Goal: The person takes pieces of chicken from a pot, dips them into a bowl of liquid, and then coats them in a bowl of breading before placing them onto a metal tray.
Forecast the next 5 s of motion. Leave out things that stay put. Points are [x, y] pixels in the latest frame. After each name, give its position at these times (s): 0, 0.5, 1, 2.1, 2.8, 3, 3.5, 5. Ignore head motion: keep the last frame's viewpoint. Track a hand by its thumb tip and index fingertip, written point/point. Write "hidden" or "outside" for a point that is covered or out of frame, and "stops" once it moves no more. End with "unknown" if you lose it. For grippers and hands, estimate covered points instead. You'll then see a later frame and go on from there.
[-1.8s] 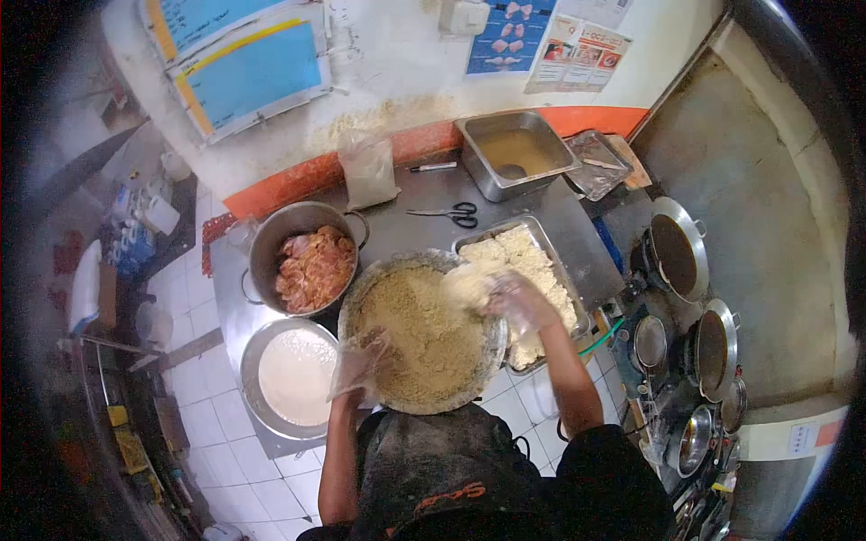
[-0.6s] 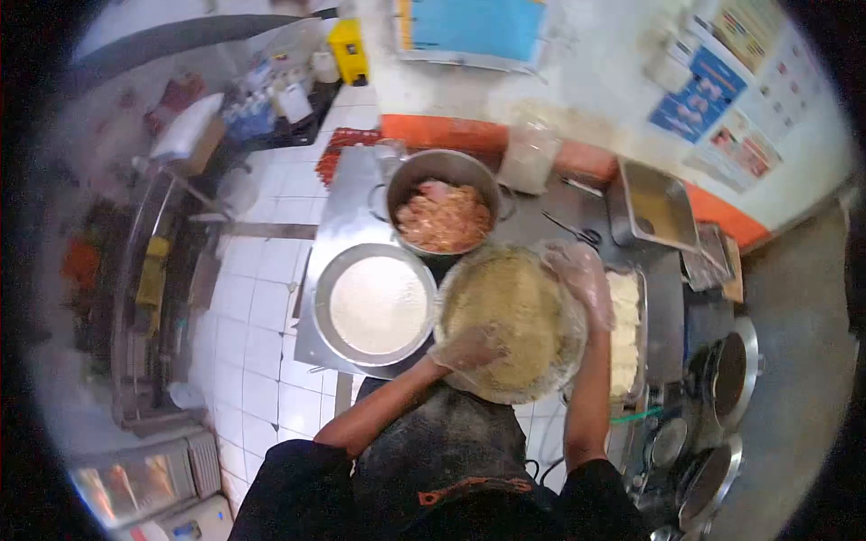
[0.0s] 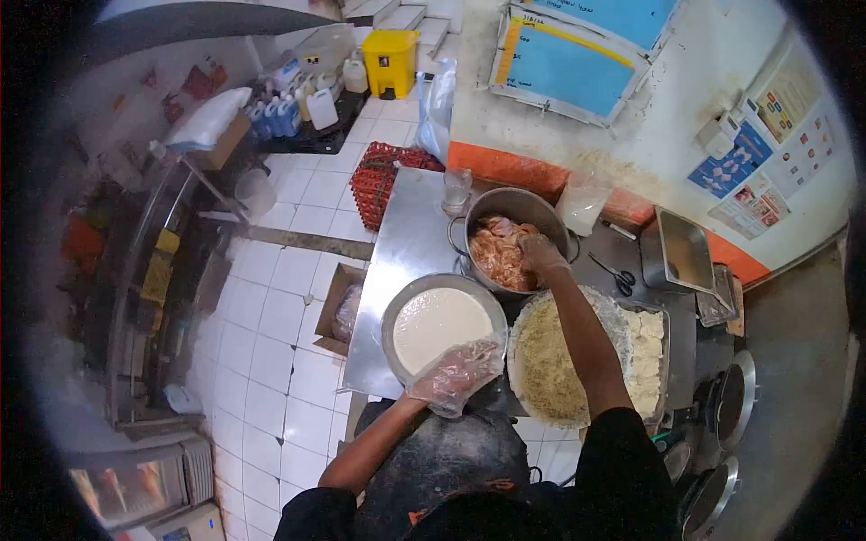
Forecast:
chicken piece: hidden [529, 262] [537, 259] [444, 334] [440, 334] [442, 322] [451, 316] [451, 337]
left hand: [479, 375]/[494, 357] [475, 355]/[487, 331] [472, 337]/[476, 313] [426, 335]/[426, 324] [411, 321]/[412, 306] [413, 328]/[415, 316] [413, 317]/[414, 298] [388, 310]/[384, 300]
right hand: [522, 256]/[525, 248] [525, 262]/[531, 257] [540, 249]/[544, 251] [451, 326]/[456, 319] [444, 339]/[441, 328] [448, 321]/[447, 312] [461, 324]/[462, 310] [465, 351]/[468, 335]

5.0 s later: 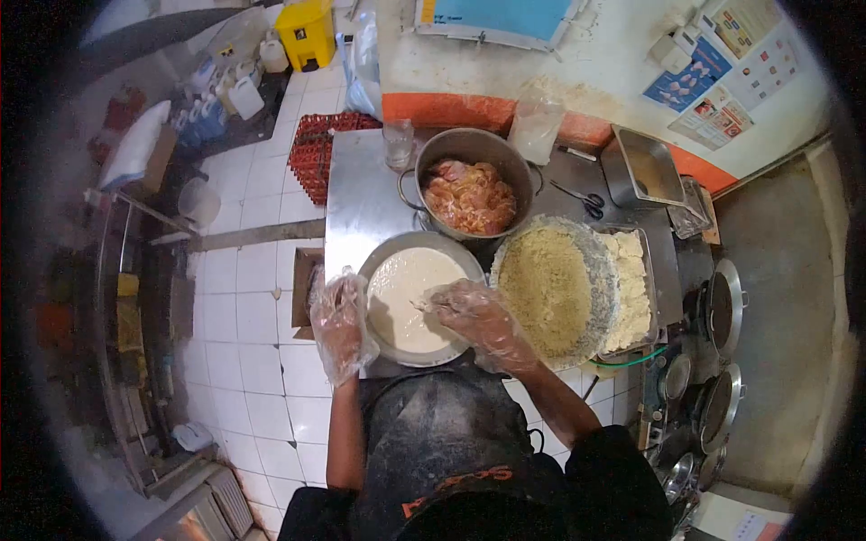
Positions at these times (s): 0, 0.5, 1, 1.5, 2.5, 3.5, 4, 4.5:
chicken piece: [428, 300] [538, 283] [528, 298] [528, 298] hidden hidden hidden hidden
left hand: [355, 290]/[348, 280] [432, 319]/[431, 300] [513, 290]/[516, 274] [521, 258]/[534, 244] [506, 268]/[515, 260] [522, 260]/[528, 251] [507, 269]/[510, 249] [506, 250]/[513, 231]
right hand: [447, 313]/[446, 295] [552, 308]/[547, 299] [579, 271]/[579, 261] [549, 265]/[552, 243] [562, 300]/[561, 284] [556, 292]/[549, 278] [504, 282]/[513, 261] [546, 254]/[547, 242]

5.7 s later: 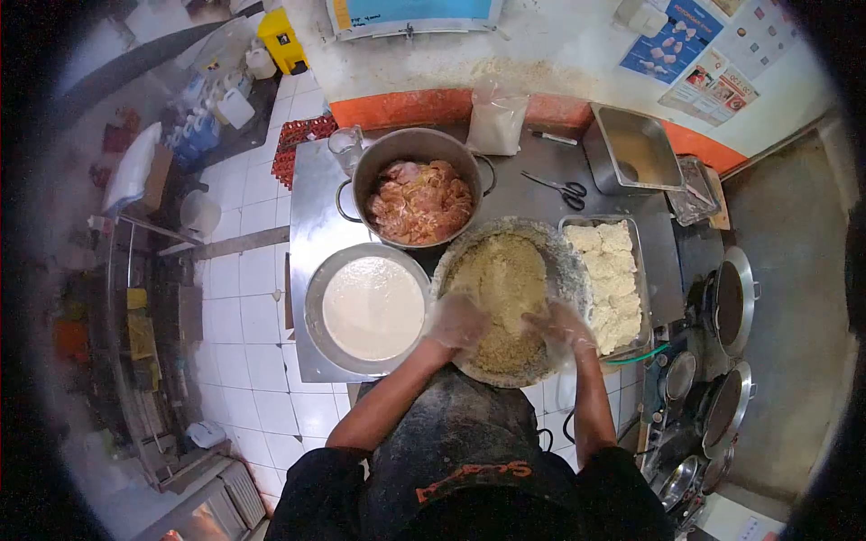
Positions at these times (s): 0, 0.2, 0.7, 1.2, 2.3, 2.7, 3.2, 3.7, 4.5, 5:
chicken piece: hidden hidden hidden hidden [524, 287] [517, 286] [502, 295] [553, 288] [621, 250] [621, 250]
left hand: [484, 316]/[478, 301] [496, 347]/[487, 332] [497, 327]/[502, 315] [485, 305]/[482, 289] [471, 298]/[463, 279] [494, 291]/[497, 270] [480, 301]/[489, 285] [476, 299]/[483, 290] [504, 302]/[491, 293] [560, 331]/[544, 325]
right hand: [529, 323]/[532, 303] [526, 335]/[523, 319] [542, 296]/[536, 288] [512, 249]/[520, 230] [526, 266]/[527, 252] [561, 280]/[548, 251] [527, 305]/[517, 295] [597, 287]/[580, 265] [631, 249]/[629, 244] [545, 293]/[538, 269]

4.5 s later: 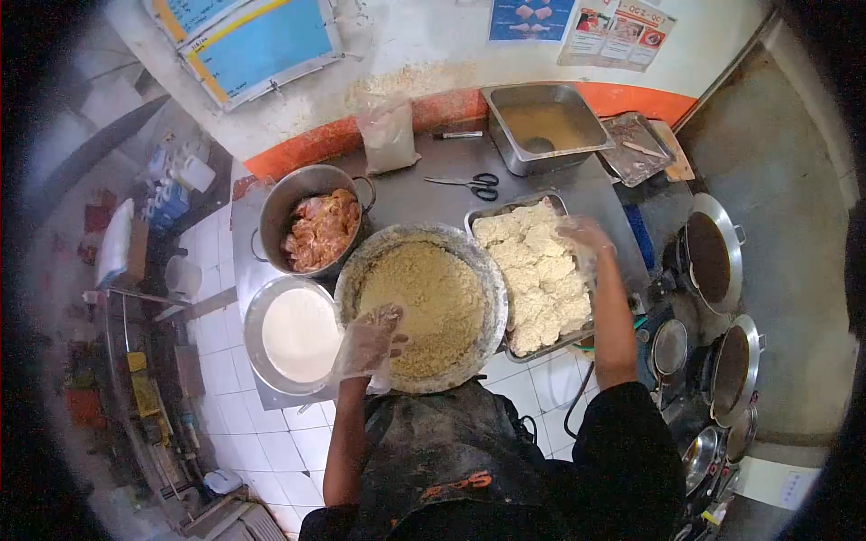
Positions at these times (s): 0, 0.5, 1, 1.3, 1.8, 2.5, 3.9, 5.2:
chicken piece: hidden hidden hidden hidden hidden [314, 239] [299, 334] [307, 319]
left hand: [398, 309]/[395, 303] [459, 330]/[451, 326] [450, 337]/[448, 323] [430, 333]/[429, 310] [372, 357]/[367, 309] [277, 308]/[278, 281] [282, 340]/[281, 326] [273, 337]/[273, 322]
right hand: [561, 225]/[562, 221] [448, 293]/[441, 271] [447, 305]/[446, 287] [454, 296]/[447, 280] [310, 231]/[310, 223] [315, 233]/[316, 232] [316, 326]/[320, 321] [324, 329]/[320, 320]

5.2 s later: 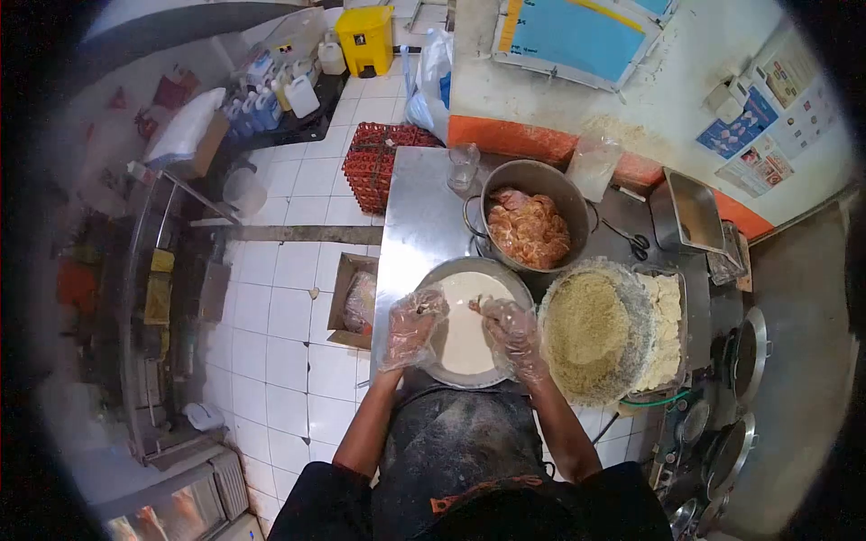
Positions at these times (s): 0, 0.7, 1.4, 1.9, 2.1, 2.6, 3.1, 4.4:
chicken piece: [472, 307] [481, 307] [489, 301] [487, 308] [487, 313] [481, 317] [592, 330] hidden
left hand: [433, 314]/[437, 298] [429, 308]/[432, 297] [444, 317]/[446, 305] [442, 315]/[447, 303] [442, 313]/[446, 303] [440, 314]/[444, 304] [464, 323]/[464, 314] [553, 328]/[561, 316]
right hand: [489, 322]/[490, 312] [495, 314]/[497, 302] [501, 316]/[506, 299] [491, 326]/[500, 311] [490, 328]/[497, 317] [487, 328]/[492, 320] [589, 343]/[599, 325] [584, 362]/[583, 339]

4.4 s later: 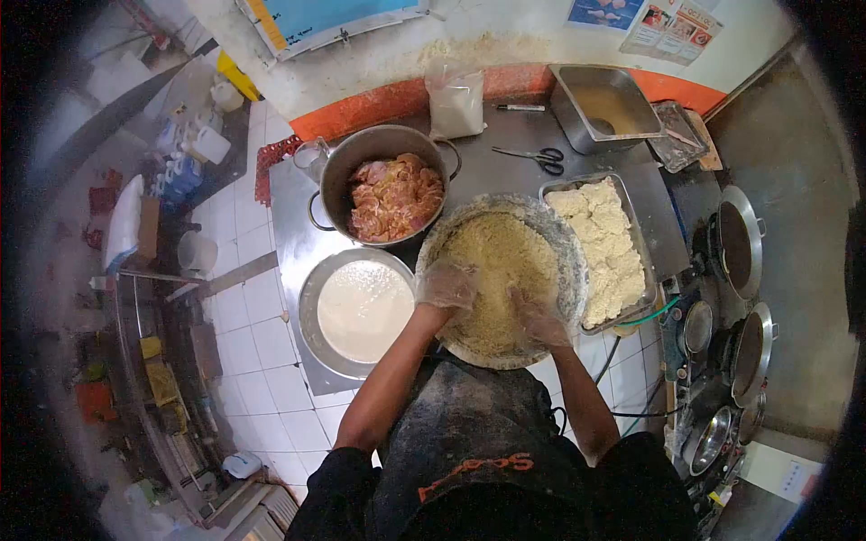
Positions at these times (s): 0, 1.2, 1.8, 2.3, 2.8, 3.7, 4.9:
chicken piece: hidden hidden [499, 283] [492, 290] [498, 325] hidden [479, 266]
left hand: [467, 286]/[471, 270] [424, 291]/[421, 267] [460, 299]/[467, 286] [464, 296]/[467, 284] [482, 324]/[475, 314] [448, 275]/[439, 249] [448, 267]/[449, 254]
right hand: [527, 307]/[516, 283] [454, 256]/[458, 241] [502, 280]/[499, 269] [529, 279]/[515, 266] [526, 315]/[516, 295] [454, 244]/[452, 223] [509, 265]/[504, 268]

